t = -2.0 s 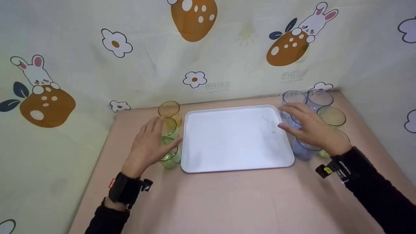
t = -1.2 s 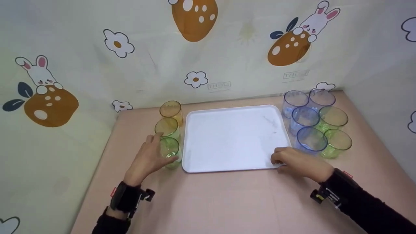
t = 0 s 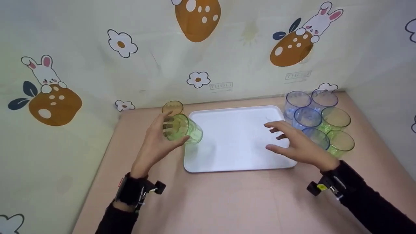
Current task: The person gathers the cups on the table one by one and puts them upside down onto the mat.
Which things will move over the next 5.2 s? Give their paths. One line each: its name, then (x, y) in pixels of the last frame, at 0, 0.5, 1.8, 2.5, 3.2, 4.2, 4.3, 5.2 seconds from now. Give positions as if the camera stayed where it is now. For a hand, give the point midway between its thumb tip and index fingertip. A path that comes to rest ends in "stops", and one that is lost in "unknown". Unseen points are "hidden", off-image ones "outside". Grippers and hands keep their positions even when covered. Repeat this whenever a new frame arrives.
green translucent cup: (185, 129) (207, 121) (242, 123) (245, 124) (247, 126) (260, 113) (262, 113) (270, 106)
left hand: (178, 125) (193, 118) (226, 122) (230, 123) (233, 128) (224, 171) (222, 172) (212, 161)
right hand: (263, 138) (262, 124) (252, 120) (254, 121) (259, 123) (270, 109) (271, 108) (272, 101)

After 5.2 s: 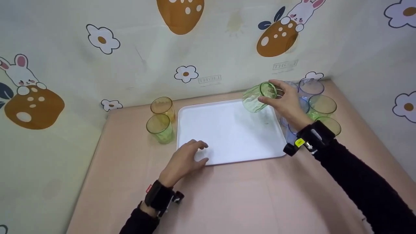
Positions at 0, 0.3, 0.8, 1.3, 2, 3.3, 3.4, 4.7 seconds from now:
left hand: (205, 155) (193, 146) (180, 138) (175, 135) (172, 138) (157, 129) stops
right hand: (261, 91) (259, 91) (259, 93) (257, 94) (258, 95) (256, 87) (255, 86) (247, 100)

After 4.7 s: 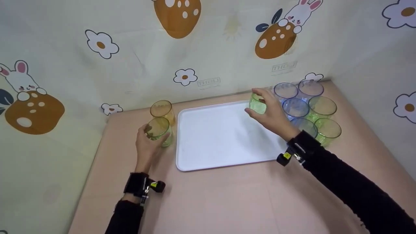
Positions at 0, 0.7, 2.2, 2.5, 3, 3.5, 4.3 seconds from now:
green translucent cup: (159, 132) (158, 132) (168, 113) (177, 113) (194, 113) (209, 110) (224, 111)
left hand: (155, 131) (153, 130) (155, 116) (163, 115) (180, 113) (194, 111) (208, 111)
right hand: (246, 102) (247, 104) (254, 100) (249, 102) (243, 104) (236, 108) (230, 112)

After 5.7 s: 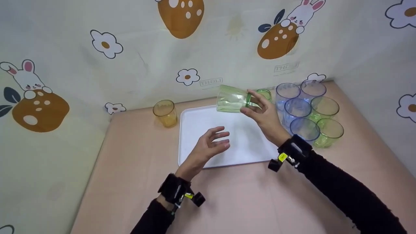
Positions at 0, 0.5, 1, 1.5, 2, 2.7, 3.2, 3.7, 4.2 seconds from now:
green translucent cup: (235, 99) (235, 103) (237, 103) (237, 104) stops
left hand: (225, 138) (217, 149) (184, 132) (165, 127) (157, 124) (158, 118) stops
right hand: (242, 101) (241, 100) (240, 99) (238, 100) (238, 100) (235, 101) (236, 101) (234, 101) (225, 116)

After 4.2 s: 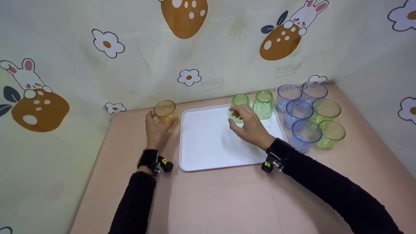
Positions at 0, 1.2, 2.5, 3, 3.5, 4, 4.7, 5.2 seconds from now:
amber translucent cup: (166, 113) (166, 113) (179, 108) (198, 112) (211, 109) (222, 112) stops
left hand: (161, 116) (163, 112) (167, 111) (186, 114) (198, 111) (210, 113) (210, 115) (215, 120)
right hand: (227, 117) (227, 132) (246, 110) (249, 107) (245, 107) (233, 113) stops

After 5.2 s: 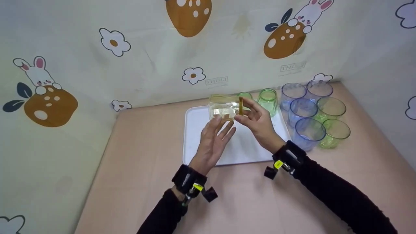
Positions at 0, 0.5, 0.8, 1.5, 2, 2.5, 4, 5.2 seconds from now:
left hand: (218, 117) (240, 146) (241, 161) (237, 164) (231, 164) (230, 163) (229, 164) (224, 166)
right hand: (236, 108) (233, 103) (228, 101) (218, 104) (218, 104) (218, 104) (217, 105) (260, 93)

